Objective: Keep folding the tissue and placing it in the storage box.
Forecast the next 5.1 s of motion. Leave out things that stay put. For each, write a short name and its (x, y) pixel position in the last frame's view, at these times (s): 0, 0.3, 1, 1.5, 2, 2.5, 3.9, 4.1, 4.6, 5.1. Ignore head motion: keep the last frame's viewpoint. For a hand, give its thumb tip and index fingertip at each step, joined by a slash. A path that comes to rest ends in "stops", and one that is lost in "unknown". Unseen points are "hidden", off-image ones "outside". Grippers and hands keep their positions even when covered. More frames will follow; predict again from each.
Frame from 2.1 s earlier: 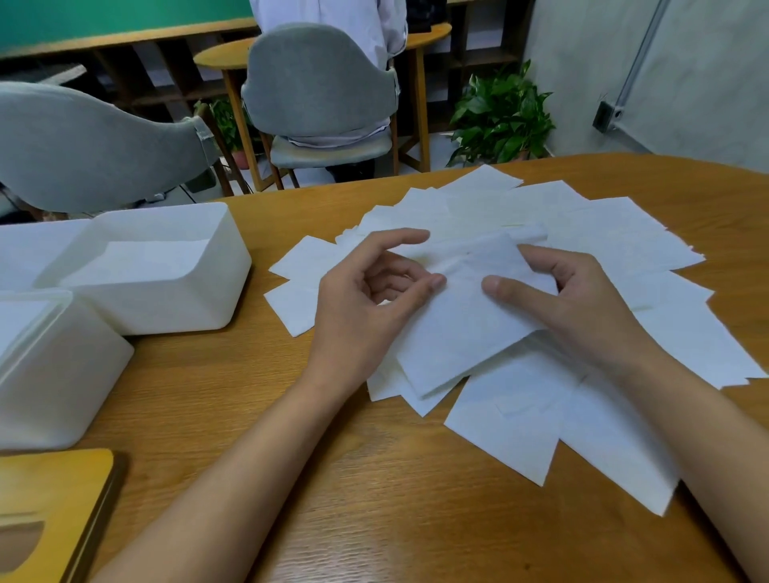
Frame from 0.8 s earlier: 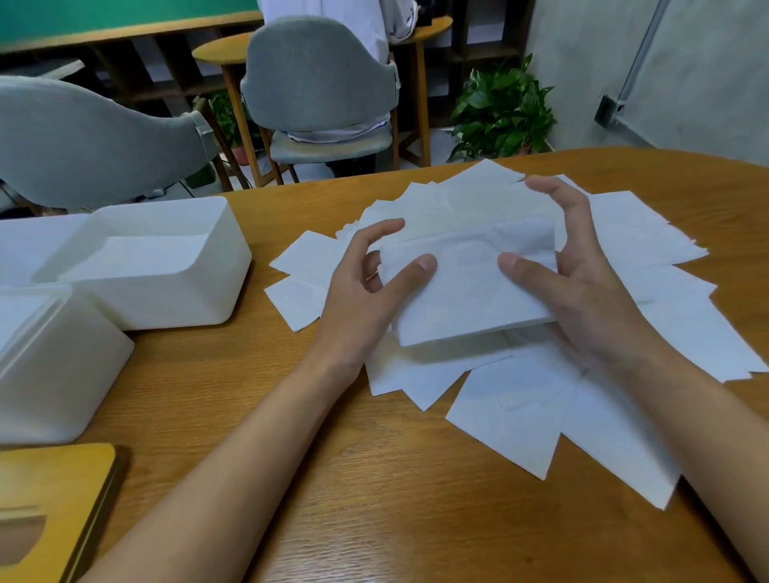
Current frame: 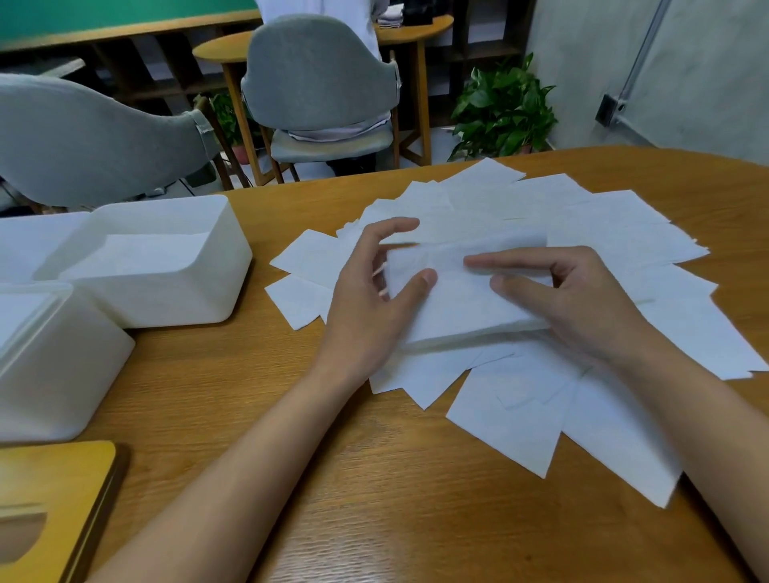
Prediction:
stack of folded white tissues: (466, 288) (497, 260) (496, 261) (495, 258) (478, 277) (467, 278) (451, 286) (443, 273) (294, 232) (142, 216)
left hand: (432, 269)/(416, 229) (489, 366)/(475, 323) (452, 363)/(454, 352) (442, 307)/(449, 312) (442, 260)/(430, 243) (435, 270)/(404, 235) (415, 254)/(405, 219) (401, 250)/(403, 216) (219, 219)/(239, 197) (79, 212)/(81, 184)
right hand: (492, 280)/(472, 263) (521, 259)/(498, 238) (519, 261)/(496, 242) (516, 257)/(496, 243) (493, 263)/(489, 268) (487, 270)/(506, 181) (480, 288)/(463, 258) (470, 275)/(455, 237) (316, 223)/(295, 174) (160, 216)/(166, 174)

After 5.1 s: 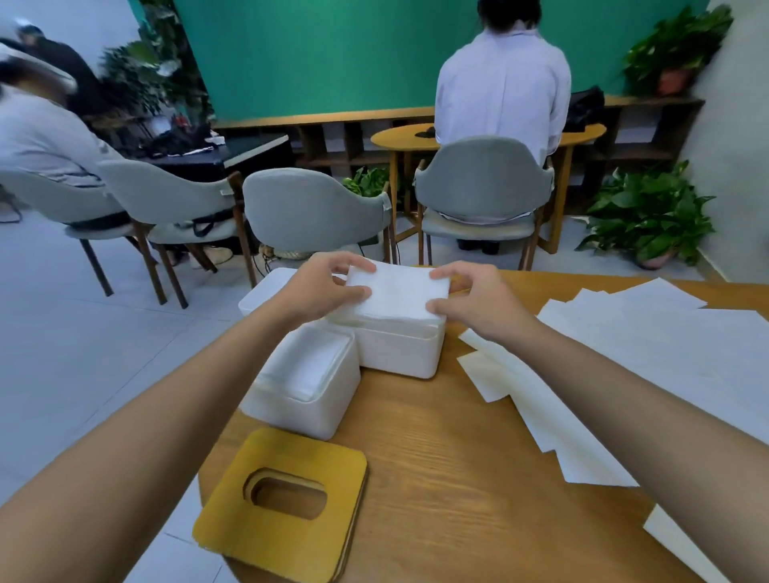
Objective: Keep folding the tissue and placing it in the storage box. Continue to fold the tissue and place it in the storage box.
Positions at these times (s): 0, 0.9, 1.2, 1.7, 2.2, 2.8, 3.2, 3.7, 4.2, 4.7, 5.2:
stack of folded white tissues: (396, 292) (390, 320) (390, 320) (374, 310) stops
stack of folded white tissues: hidden hidden hidden hidden (626, 383) (635, 383) (643, 408) (671, 381) (681, 377) (644, 399) (647, 405)
left hand: (372, 288)/(377, 269) (363, 325)/(376, 302) (367, 325)/(376, 305) (480, 320)/(485, 303) (614, 401)/(610, 363) (589, 373)/(596, 369) (596, 379)/(601, 365) (644, 452)/(644, 423) (613, 401)/(623, 391) (590, 379)/(587, 357) (607, 386)/(589, 354)
right hand: (426, 302)/(430, 272) (409, 333)/(417, 310) (409, 335)/(416, 309) (518, 314)/(513, 293) (643, 409)/(638, 378) (665, 398)/(666, 389) (664, 407)/(658, 383) (689, 396)/(676, 371) (704, 384)/(677, 367) (688, 400)/(665, 387) (672, 398)/(666, 382)

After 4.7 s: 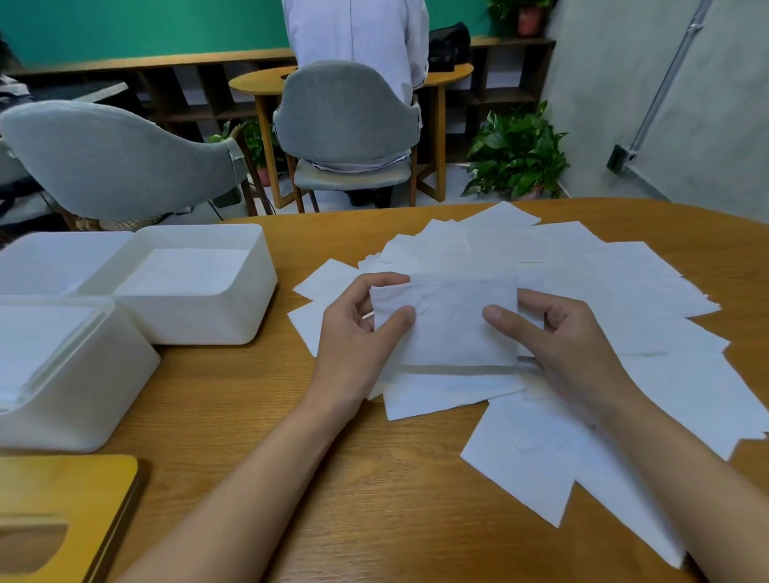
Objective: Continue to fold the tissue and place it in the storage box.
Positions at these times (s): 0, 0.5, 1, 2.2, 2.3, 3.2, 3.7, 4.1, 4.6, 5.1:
stack of folded white tissues: (459, 320) (465, 326) (491, 302) (450, 340) (450, 343) (504, 301) (495, 297) (472, 324) (460, 328) (461, 329)
left hand: (410, 309)/(406, 284) (427, 313)/(408, 281) (439, 337)/(415, 291) (430, 315)/(418, 283) (431, 316)/(419, 285) (459, 383)/(445, 337) (442, 352)/(443, 347) (411, 296)/(411, 301) (428, 309)/(411, 292) (426, 309)/(400, 268)
right hand: (494, 312)/(477, 303) (486, 313)/(481, 298) (513, 308)/(490, 290) (465, 333)/(464, 290) (465, 335)/(471, 273) (523, 303)/(503, 286) (502, 307)/(492, 286) (483, 329)/(477, 320) (483, 318)/(481, 280) (482, 329)/(467, 313)

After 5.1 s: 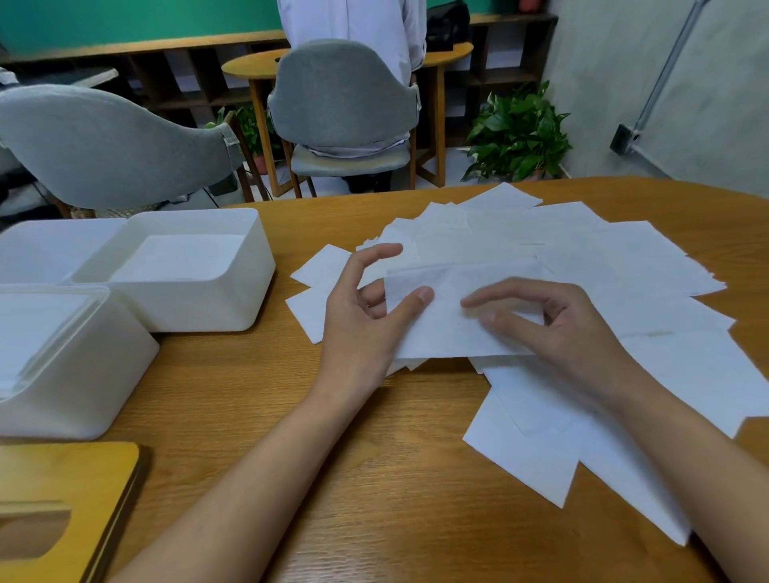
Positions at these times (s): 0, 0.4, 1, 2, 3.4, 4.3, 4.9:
stack of folded white tissues: (464, 310) (493, 285) (489, 287) (493, 283) (455, 311) (466, 313) (465, 311)
white tissue sheet: (524, 442) (524, 442) (524, 442) (484, 431) stops
left hand: (428, 291)/(401, 249) (488, 385)/(491, 350) (482, 356)/(491, 358) (463, 350)/(469, 353) (421, 296)/(429, 282) (403, 275)/(422, 268) (421, 294)/(408, 251)
right hand: (485, 310)/(470, 294) (515, 291)/(494, 269) (514, 292)/(490, 271) (518, 290)/(493, 266) (475, 311)/(468, 286) (486, 299)/(512, 231) (483, 308)/(475, 269)

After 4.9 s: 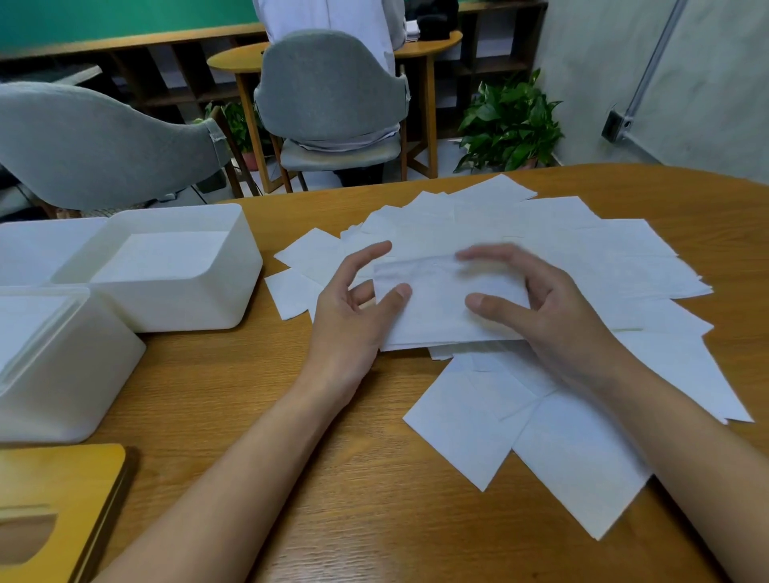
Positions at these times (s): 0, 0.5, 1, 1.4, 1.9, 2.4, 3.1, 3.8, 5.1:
stack of folded white tissues: (452, 302) (481, 283) (484, 279) (449, 283) (438, 315) (465, 297) (537, 261) (530, 269) (525, 273)
white tissue sheet: (469, 421) (469, 421) (429, 348) (431, 309) hidden hidden hidden hidden hidden
left hand: (408, 286)/(393, 243) (479, 390)/(450, 357) (420, 314)/(423, 310) (398, 288)/(405, 274) (423, 298)/(406, 258) (446, 281)/(409, 230) (516, 355)/(524, 335) (529, 372)/(532, 335) (514, 335)/(518, 328)
right hand: (470, 298)/(461, 259) (502, 284)/(480, 260) (498, 283)/(482, 257) (468, 285)/(463, 267) (456, 306)/(460, 234) (482, 300)/(461, 277) (560, 270)/(541, 246) (548, 278)/(529, 253) (546, 278)/(523, 256)

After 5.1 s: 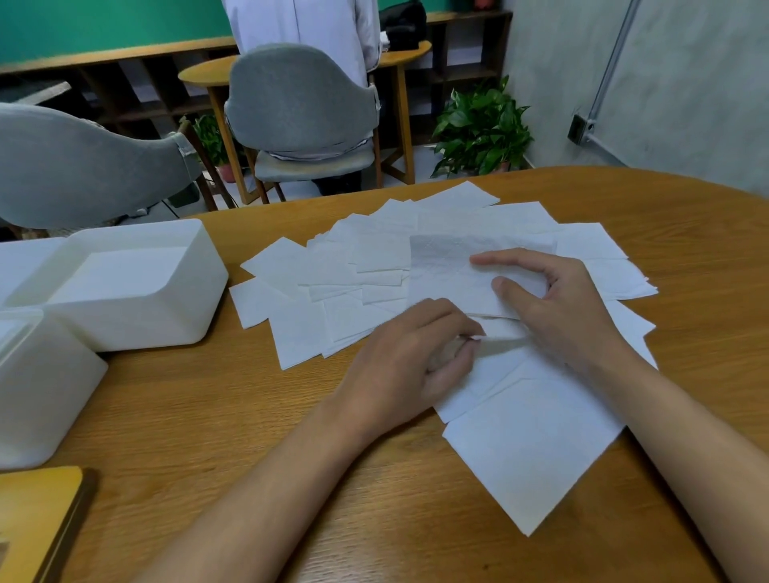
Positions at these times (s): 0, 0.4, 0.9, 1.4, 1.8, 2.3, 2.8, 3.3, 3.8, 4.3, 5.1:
stack of folded white tissues: (477, 275) (464, 290) (454, 300) (476, 282) (473, 285) (471, 285) (465, 276) (460, 304) (453, 307) (449, 295) (470, 278)
left hand: (467, 336)/(471, 329) (373, 270)/(381, 269) (389, 274)/(392, 276) (492, 395)/(479, 367) (475, 366)/(476, 374) (483, 381)/(482, 372) (417, 304)/(418, 311) (386, 277)/(392, 285) (406, 285)/(389, 268) (405, 284)/(377, 248) (448, 346)/(446, 341)
right hand: (498, 280)/(473, 260) (500, 255)/(476, 288) (471, 291)/(464, 258) (497, 282)/(474, 279) (493, 282)/(470, 274) (494, 283)/(469, 275) (496, 276)/(466, 278) (468, 295)/(465, 299) (473, 294)/(463, 280) (471, 299)/(451, 277) (486, 281)/(469, 268)

